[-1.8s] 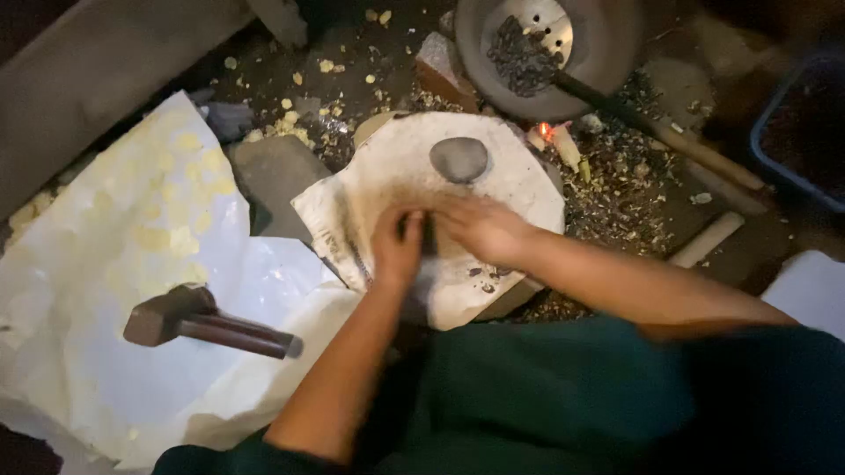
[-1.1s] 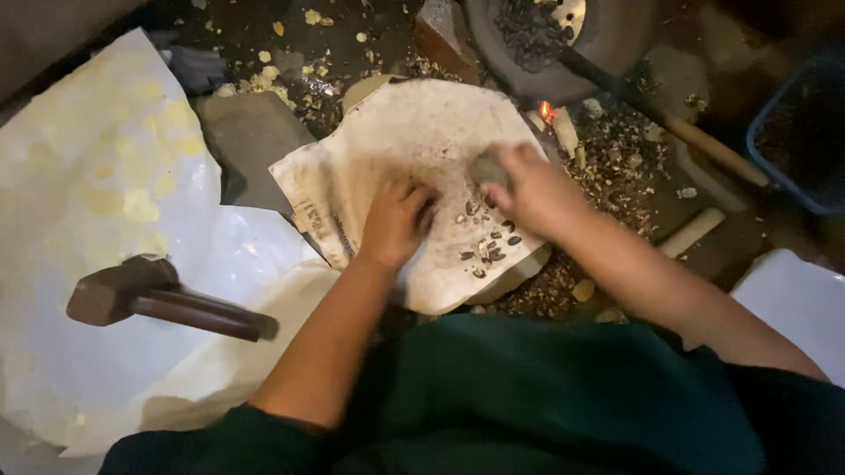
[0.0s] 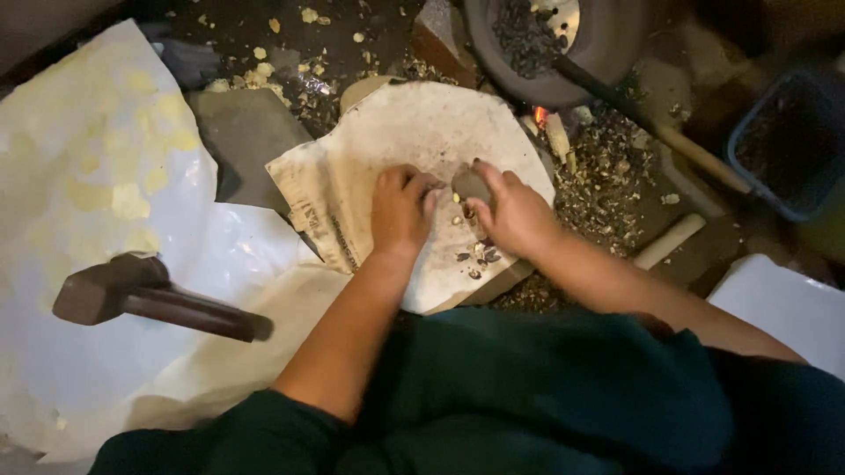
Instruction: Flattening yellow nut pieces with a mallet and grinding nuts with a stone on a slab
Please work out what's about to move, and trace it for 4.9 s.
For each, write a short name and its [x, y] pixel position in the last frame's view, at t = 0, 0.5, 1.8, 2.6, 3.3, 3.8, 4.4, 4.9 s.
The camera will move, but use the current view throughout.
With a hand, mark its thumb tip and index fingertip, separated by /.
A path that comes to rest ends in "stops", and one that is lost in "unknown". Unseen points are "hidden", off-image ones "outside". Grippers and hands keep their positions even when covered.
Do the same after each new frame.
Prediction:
round grey stone: [470, 185] [443, 183] [453, 163] [444, 166] [413, 190] [433, 179] [452, 150] [447, 163]
left hand: [438, 196]/[435, 186] [422, 192]/[418, 170] [411, 198]/[403, 180] [405, 204]/[405, 190] [399, 220]/[393, 203] [406, 194]/[394, 161] [416, 196]/[401, 160] [426, 206]/[396, 166]
right hand: [471, 202]/[474, 168] [451, 204]/[445, 167] [458, 181]/[456, 146] [452, 186]/[439, 145] [421, 206]/[402, 174] [441, 199]/[433, 164] [455, 170]/[455, 128] [452, 182]/[456, 150]

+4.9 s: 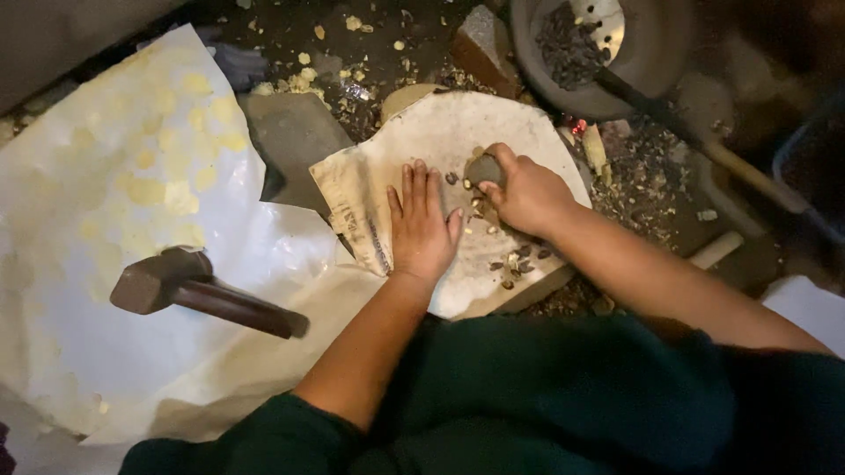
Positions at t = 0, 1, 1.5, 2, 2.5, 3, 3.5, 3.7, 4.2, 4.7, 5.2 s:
round grey stone: [485, 170] [484, 135] stops
handful of yellow nut kernels: hidden hidden hidden hidden hidden [470, 213] [482, 237] hidden hidden hidden hidden
left hand: [460, 211]/[434, 170] [458, 217]/[438, 179] [469, 249]/[480, 226] [463, 183]/[468, 180] [448, 180]/[446, 188] [464, 197]/[480, 191] [476, 205]/[488, 219] [484, 217]/[474, 205] [413, 168]/[432, 186] [419, 195]/[421, 179] [428, 194]/[423, 184]
right hand: [488, 189]/[494, 158] [480, 210]/[482, 194] [506, 218]/[497, 203] [518, 210]/[513, 199] [518, 215]/[514, 207] [506, 200]/[501, 189] [497, 211]/[498, 202] [508, 207]/[513, 197] [514, 203]/[515, 201] [476, 205]/[463, 195] [472, 223]/[470, 215]

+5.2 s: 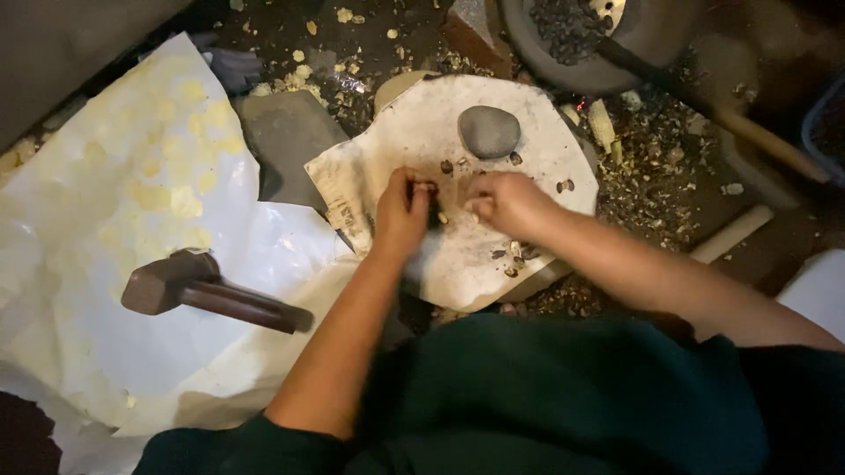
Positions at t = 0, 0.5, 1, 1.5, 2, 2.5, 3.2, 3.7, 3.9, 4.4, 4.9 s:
square-headed mallet with brown handle: [211, 294] [211, 294] [211, 294] [210, 238] [209, 174] [195, 201] [174, 196] [170, 188] [194, 202] [240, 226] [208, 219]
handful of yellow nut kernels: hidden [454, 207] hidden hidden hidden hidden hidden [102, 282] hidden hidden hidden
left hand: [426, 187]/[420, 177] [444, 193]/[459, 195] outside/[6, 222] [136, 213]/[135, 196] [147, 209]/[145, 207] [114, 253]/[107, 251] [130, 267]/[114, 263] [114, 277]/[97, 274] [129, 266]/[123, 267] [112, 262]/[104, 251] [139, 275]/[134, 267]
right hand: [471, 215]/[470, 206] [455, 220]/[449, 190] [249, 302]/[241, 286] [186, 270]/[214, 240] [187, 206]/[216, 187] [170, 235]/[198, 209] [152, 234]/[184, 208] [149, 228]/[179, 200] [169, 243]/[196, 218] [217, 257]/[246, 232] [182, 255]/[211, 234]

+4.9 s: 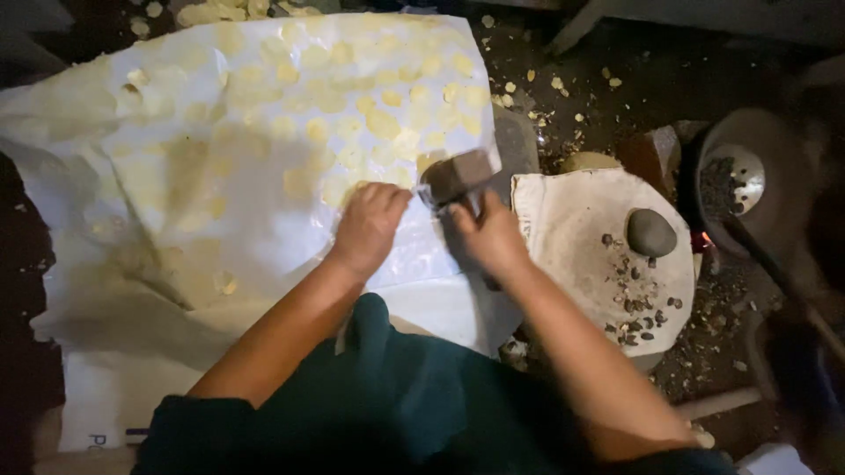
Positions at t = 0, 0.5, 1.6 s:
square-headed mallet with brown handle: [469, 193] [452, 214] [453, 208]
left hand: [408, 203]/[412, 194] [384, 195]/[375, 162] [383, 206]/[382, 200]
right hand: [454, 211]/[474, 208] [441, 232]/[467, 226] [444, 230]/[458, 242]

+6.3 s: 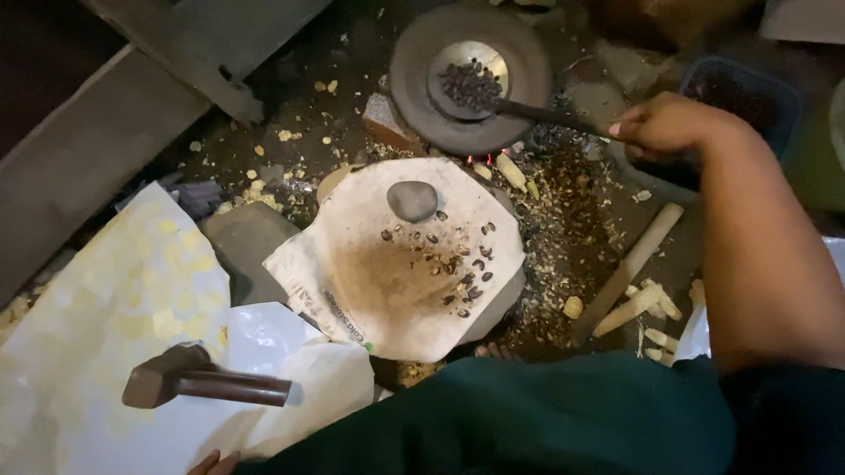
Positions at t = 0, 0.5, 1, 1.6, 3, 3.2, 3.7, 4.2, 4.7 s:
round grey stone: [412, 201] [412, 201] [412, 201] hidden [416, 228] [424, 224] [404, 239] [407, 231] [398, 219]
handful of dark roasted nuts: hidden hidden [452, 83] [404, 216] [400, 243] [402, 246] [388, 238] [390, 237] [383, 245]
right hand: [618, 138]/[618, 148] [515, 109]/[519, 95] [462, 97]/[462, 80] [403, 190]/[394, 187] [421, 239]/[410, 211] [425, 233]/[423, 208] [406, 249]/[396, 224] [414, 248]/[404, 220] [405, 237]/[393, 210]

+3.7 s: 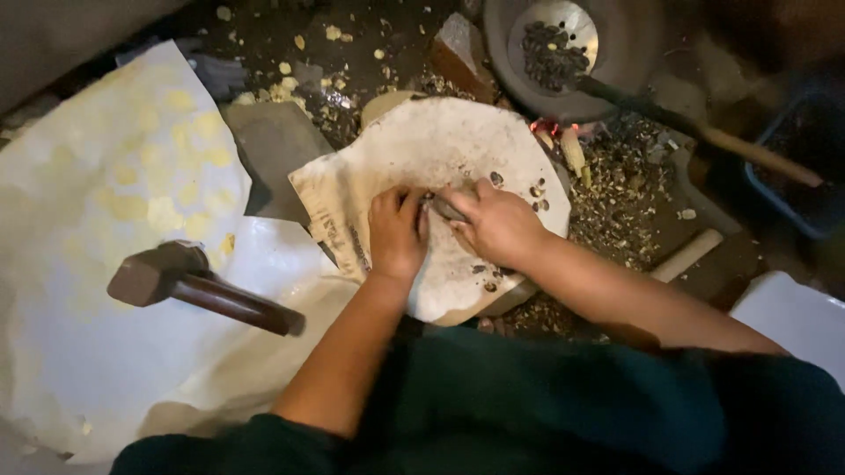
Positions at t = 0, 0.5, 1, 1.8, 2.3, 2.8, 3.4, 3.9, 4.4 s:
round grey stone: [450, 207] [455, 198] [452, 183] [448, 187] [457, 199] [451, 183] [448, 177] [442, 178] [477, 163]
handful of dark roasted nuts: [428, 198] [429, 196] [422, 204] [425, 203] [428, 202] [409, 210] [444, 206] stops
left hand: [429, 212]/[428, 192] [435, 207]/[429, 200] [423, 215]/[426, 202] [420, 215]/[420, 195] [434, 206]/[427, 198] [413, 213]/[410, 199] [423, 204]/[411, 184] [436, 219]/[405, 184] [419, 218]/[402, 182]
right hand: [454, 221]/[451, 189] [460, 221]/[458, 187] [457, 208]/[452, 172] [452, 204]/[442, 167] [464, 218]/[456, 183] [452, 202]/[452, 167] [453, 200]/[449, 163] [443, 205]/[447, 176] [499, 202]/[495, 169]

